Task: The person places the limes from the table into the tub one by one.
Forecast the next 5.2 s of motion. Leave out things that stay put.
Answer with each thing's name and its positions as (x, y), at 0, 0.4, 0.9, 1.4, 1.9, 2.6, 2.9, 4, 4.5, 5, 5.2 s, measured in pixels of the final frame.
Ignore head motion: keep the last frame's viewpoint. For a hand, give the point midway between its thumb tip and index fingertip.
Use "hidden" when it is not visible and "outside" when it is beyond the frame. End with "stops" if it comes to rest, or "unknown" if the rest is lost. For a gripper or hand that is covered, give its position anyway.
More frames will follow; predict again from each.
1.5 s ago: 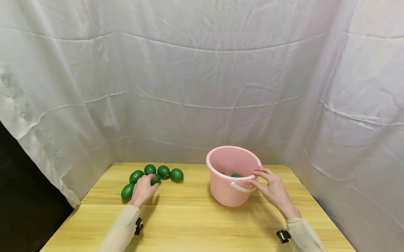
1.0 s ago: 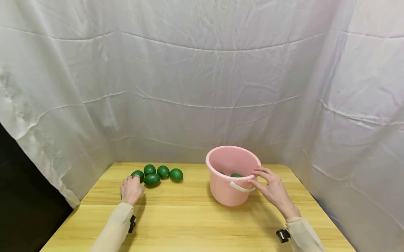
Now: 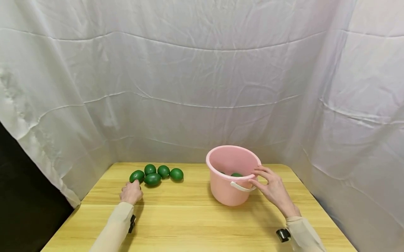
green lime: hidden hidden (140, 176) (154, 169) (167, 163) (188, 156) (192, 156) (208, 155) (217, 159) (221, 161) (221, 162)
left hand: (141, 189) (142, 188) (147, 178) (158, 167) (173, 161) (194, 152) (197, 153) (213, 153) (223, 156) (228, 159) (228, 159)

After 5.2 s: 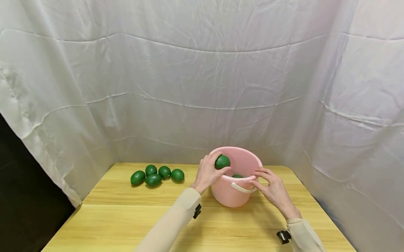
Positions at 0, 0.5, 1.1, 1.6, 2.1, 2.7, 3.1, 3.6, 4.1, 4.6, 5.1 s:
left hand: (229, 160) (228, 161) (228, 162) (227, 162) (221, 160) (204, 165) (192, 170) (180, 178) (167, 178) (160, 177) (159, 179)

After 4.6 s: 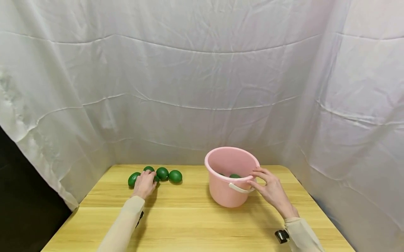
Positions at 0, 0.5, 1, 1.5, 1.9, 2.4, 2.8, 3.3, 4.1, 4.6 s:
green lime: (156, 180) (154, 181) (155, 185) (157, 184) (163, 177) (167, 171) (171, 167) (177, 164) (185, 157) (192, 155)
left hand: (157, 178) (156, 180) (160, 183) (161, 183) (168, 175) (175, 170) (179, 164) (185, 161) (193, 155) (200, 153)

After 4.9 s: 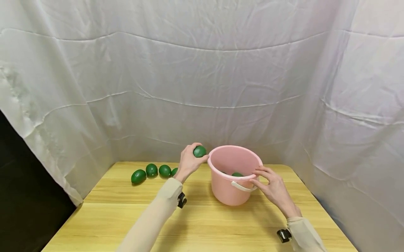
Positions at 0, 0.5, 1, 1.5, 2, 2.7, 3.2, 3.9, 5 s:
green lime: (199, 152) (203, 153) (209, 155) (218, 155) (226, 159) hidden hidden hidden hidden
left hand: (206, 151) (209, 152) (216, 153) (223, 152) (231, 157) (231, 160) (229, 159) (219, 161) (184, 174)

